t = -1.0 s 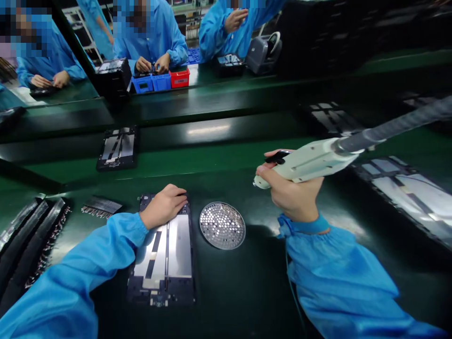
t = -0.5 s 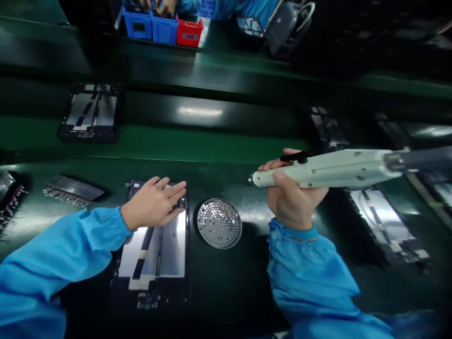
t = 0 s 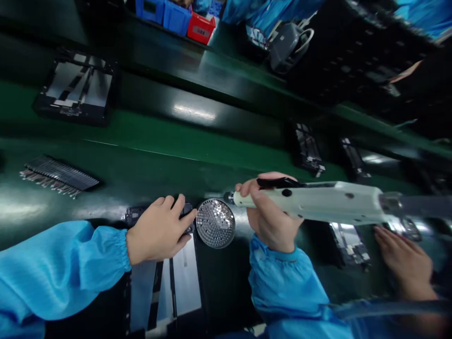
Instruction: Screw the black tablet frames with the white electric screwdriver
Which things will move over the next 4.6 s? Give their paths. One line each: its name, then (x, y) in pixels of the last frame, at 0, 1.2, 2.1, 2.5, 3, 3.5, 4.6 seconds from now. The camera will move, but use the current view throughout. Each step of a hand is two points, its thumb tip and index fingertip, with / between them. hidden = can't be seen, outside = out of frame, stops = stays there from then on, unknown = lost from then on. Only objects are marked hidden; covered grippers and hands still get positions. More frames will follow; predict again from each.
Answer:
white electric screwdriver: (314, 201) (301, 212) (232, 202) (238, 203) (307, 208) (292, 202) (294, 205)
left hand: (189, 235)/(196, 210) (186, 234)/(186, 209) (189, 234)/(191, 208) (188, 233)/(190, 208) (185, 235)/(186, 210) stops
right hand: (252, 190)/(265, 179) (249, 202)/(260, 186) (201, 197)/(206, 187) (203, 199)/(207, 188) (250, 200)/(261, 187) (242, 196)/(250, 185) (241, 198)/(249, 187)

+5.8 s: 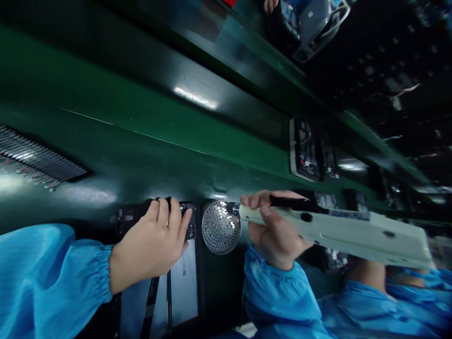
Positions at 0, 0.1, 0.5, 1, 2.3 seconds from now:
white electric screwdriver: (338, 229) (349, 234) (352, 289) (337, 297) (312, 268)
left hand: (186, 236)/(188, 209) (187, 236)/(188, 208) (192, 232)/(191, 218) (192, 230)/(189, 228) (186, 228)/(184, 219)
right hand: (261, 207)/(276, 196) (266, 210)/(284, 198) (264, 246)/(289, 228) (243, 254)/(266, 241) (228, 237)/(242, 222)

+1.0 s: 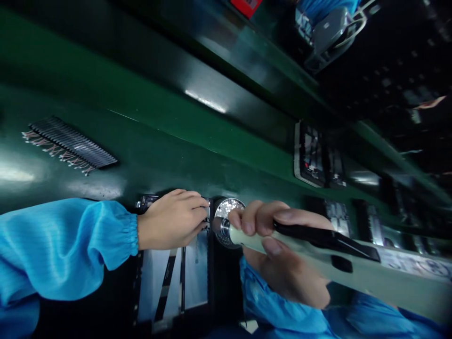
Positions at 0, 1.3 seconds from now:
white electric screwdriver: (350, 264) (326, 246)
left hand: (206, 222)/(202, 221) (199, 220)/(197, 213)
right hand: (262, 236)/(287, 220) (246, 224)/(262, 208)

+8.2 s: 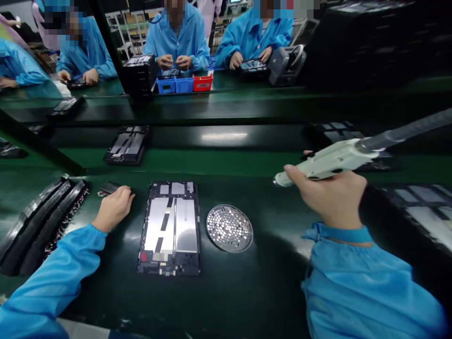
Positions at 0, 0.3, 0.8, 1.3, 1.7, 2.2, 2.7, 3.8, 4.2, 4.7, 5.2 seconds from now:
white electric screwdriver: (325, 162) (322, 162) (319, 163) (317, 162) (307, 162) (264, 191) (259, 189) (259, 193) (224, 193) (219, 194) (215, 199)
left hand: (133, 195)/(131, 196) (160, 186)/(161, 186) (190, 186)/(192, 188) (193, 200)/(197, 187) (192, 199)/(199, 187) (205, 244)/(206, 222) (206, 243)/(205, 220) stops
right hand: (285, 165)/(298, 161) (283, 166)/(294, 163) (283, 167)/(290, 163) (280, 165)/(287, 156) (266, 168)/(273, 160) (225, 193)/(234, 183) (222, 195)/(229, 186) (228, 195)/(232, 180) (205, 200)/(204, 188) (204, 200)/(202, 187) (200, 200)/(204, 193)

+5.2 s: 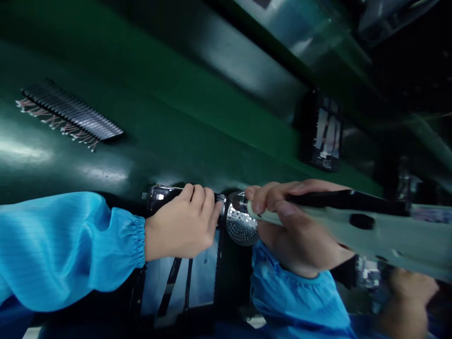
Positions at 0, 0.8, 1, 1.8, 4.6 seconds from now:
white electric screwdriver: (360, 232) (415, 232) (400, 227) (441, 264) hidden
black tablet frame with red sticker: (181, 257) (181, 257) (181, 257) (181, 257) (222, 54)
left hand: (217, 227)/(218, 199) (217, 227)/(219, 200) (216, 226)/(218, 199) (217, 228)/(217, 199) (183, 121)/(189, 102)
right hand: (273, 198)/(297, 193) (295, 198)/(317, 186) (287, 195)/(313, 187) (335, 219)/(390, 207) unknown

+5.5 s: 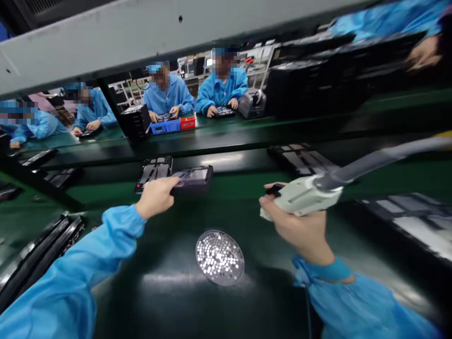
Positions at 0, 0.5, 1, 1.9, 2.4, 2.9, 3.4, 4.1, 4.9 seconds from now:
white electric screwdriver: (302, 197) hidden hidden (309, 206) (291, 207) (238, 216) (232, 218) stops
black tablet frame: (191, 179) (169, 276) (171, 315) stops
left hand: (169, 192)/(179, 180) (144, 270)/(144, 259) (131, 225)/(130, 229) (194, 225)/(195, 225) (196, 242)/(200, 222) (199, 281)/(200, 252) (200, 277)/(200, 251) stops

